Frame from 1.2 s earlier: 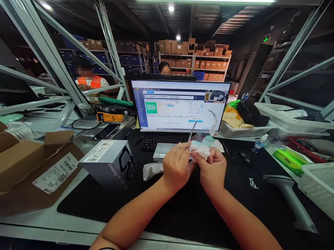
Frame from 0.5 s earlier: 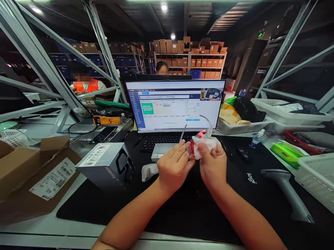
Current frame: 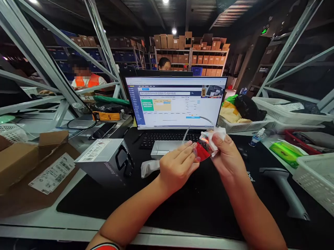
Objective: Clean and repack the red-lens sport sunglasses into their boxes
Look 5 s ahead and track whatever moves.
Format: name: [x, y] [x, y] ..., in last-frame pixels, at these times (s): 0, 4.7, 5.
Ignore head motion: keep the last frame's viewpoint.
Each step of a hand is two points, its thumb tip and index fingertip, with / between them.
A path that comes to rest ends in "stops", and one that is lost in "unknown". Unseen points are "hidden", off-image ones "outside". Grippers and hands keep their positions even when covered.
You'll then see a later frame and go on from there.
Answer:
white cleaning wipe: [215, 138] hidden [240, 120]
left hand: [198, 158]/[198, 154] [190, 150]/[192, 145] [193, 157]/[196, 149]

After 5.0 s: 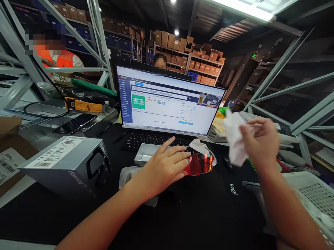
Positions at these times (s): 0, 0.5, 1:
red-lens sport sunglasses: [197, 163] [196, 172] [196, 176]
white cleaning wipe: [236, 137] [207, 163] [203, 177]
left hand: [185, 171]/[190, 163] [187, 174]/[193, 170] [189, 179]/[193, 175]
right hand: [243, 128]/[248, 124] [211, 169]/[203, 160] [213, 177]/[219, 172]

